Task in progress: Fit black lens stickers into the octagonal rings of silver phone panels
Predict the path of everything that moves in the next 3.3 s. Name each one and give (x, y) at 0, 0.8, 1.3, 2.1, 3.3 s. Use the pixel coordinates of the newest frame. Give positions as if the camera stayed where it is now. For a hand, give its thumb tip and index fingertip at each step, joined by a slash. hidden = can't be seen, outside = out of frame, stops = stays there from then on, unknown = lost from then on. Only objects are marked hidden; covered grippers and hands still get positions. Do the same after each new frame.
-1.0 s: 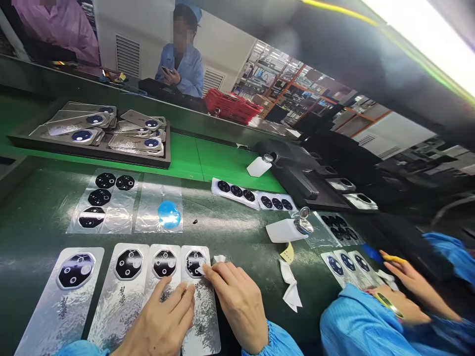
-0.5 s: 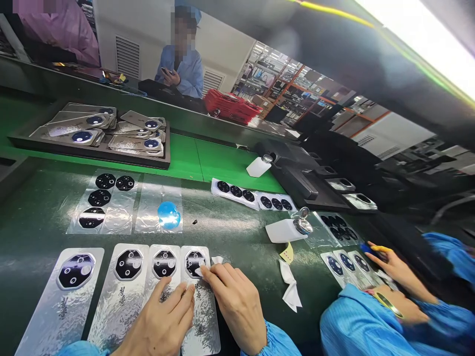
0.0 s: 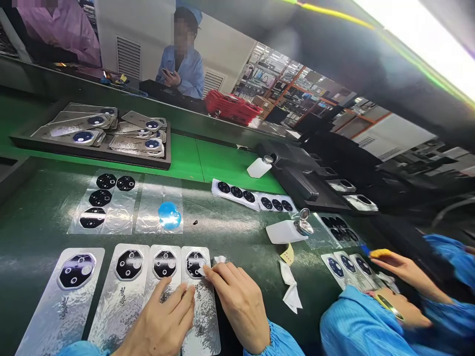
small white wiping cloth: (211, 265) (202, 261) stops
left hand: (192, 309)/(196, 300) (199, 317)/(196, 301) stops
right hand: (213, 275)/(204, 269) (206, 265)/(198, 265) (206, 270)/(196, 263) stops

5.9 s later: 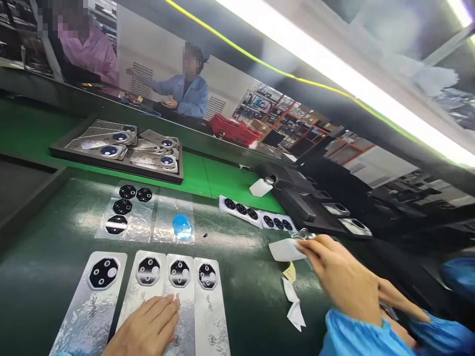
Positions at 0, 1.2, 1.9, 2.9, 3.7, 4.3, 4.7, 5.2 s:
small white wiping cloth: (301, 243) (186, 281) stops
right hand: (282, 247)/(279, 250) (193, 289)/(185, 279) (194, 287)/(184, 280) (194, 286)/(184, 279) stops

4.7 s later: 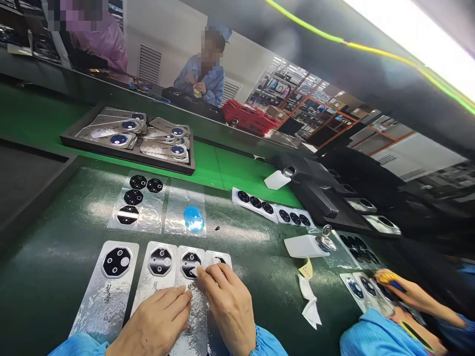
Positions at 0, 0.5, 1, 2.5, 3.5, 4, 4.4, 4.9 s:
small white wiping cloth: (197, 272) (197, 273) (191, 262) (191, 263) (191, 263) (191, 263) (198, 259) (193, 262)
right hand: (208, 277)/(196, 270) (206, 276)/(197, 271) (199, 268)/(191, 261) (200, 267)/(191, 265) (199, 266)/(190, 267) (200, 266)/(191, 267) (207, 263)/(198, 262) (201, 264)/(192, 264)

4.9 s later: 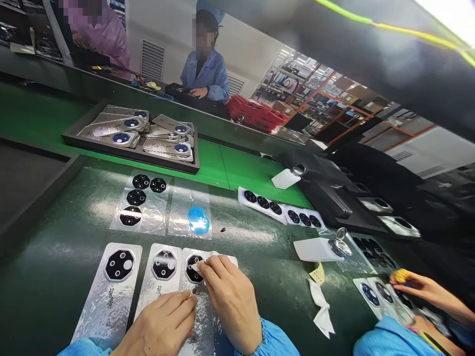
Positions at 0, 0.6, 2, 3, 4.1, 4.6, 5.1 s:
small white wiping cloth: (197, 266) (196, 265) (211, 301) (200, 326) (195, 331) (196, 334) (195, 343)
left hand: (194, 322)/(201, 311) (194, 320)/(200, 312) (196, 328)/(201, 304) (202, 315)/(199, 313) (202, 318)/(195, 316) (203, 318)/(196, 318) (212, 333)/(204, 337)
right hand: (206, 268)/(197, 268) (205, 270)/(197, 269) (217, 296)/(211, 303) (215, 329)/(207, 320) (214, 328)/(212, 323) (216, 327)/(211, 323) (210, 341)/(207, 333)

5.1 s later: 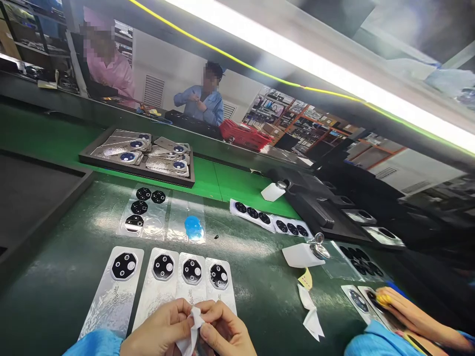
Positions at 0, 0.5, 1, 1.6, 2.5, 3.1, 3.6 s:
small white wiping cloth: (191, 329) (205, 310) (195, 271) (192, 270) (190, 271) (191, 270) (198, 277)
left hand: (206, 314)/(199, 326) (202, 326)/(197, 327) (190, 319)/(202, 314) (191, 320)/(203, 315) (191, 315)/(200, 311) (191, 315)/(199, 314) (177, 324)/(185, 318)
right hand: (204, 326)/(203, 325) (206, 297)/(205, 303) (204, 269)/(196, 272) (203, 268)/(195, 275) (199, 271)/(193, 274) (198, 270)/(194, 275) (209, 278)/(201, 281)

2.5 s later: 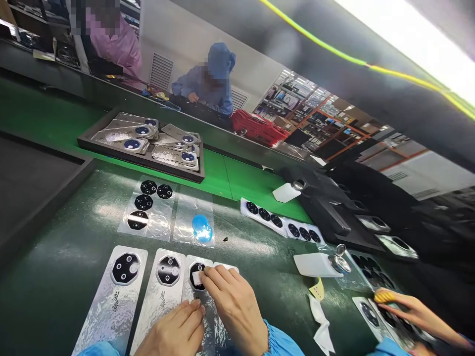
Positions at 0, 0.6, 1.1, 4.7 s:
small white wiping cloth: (198, 278) (199, 277) (207, 287) (231, 290)
left hand: (198, 328)/(207, 321) (197, 327)/(205, 324) (182, 336)/(190, 328) unknown
right hand: (209, 280)/(200, 281) (207, 278)/(201, 281) (220, 289)/(210, 291) (246, 286)/(237, 286)

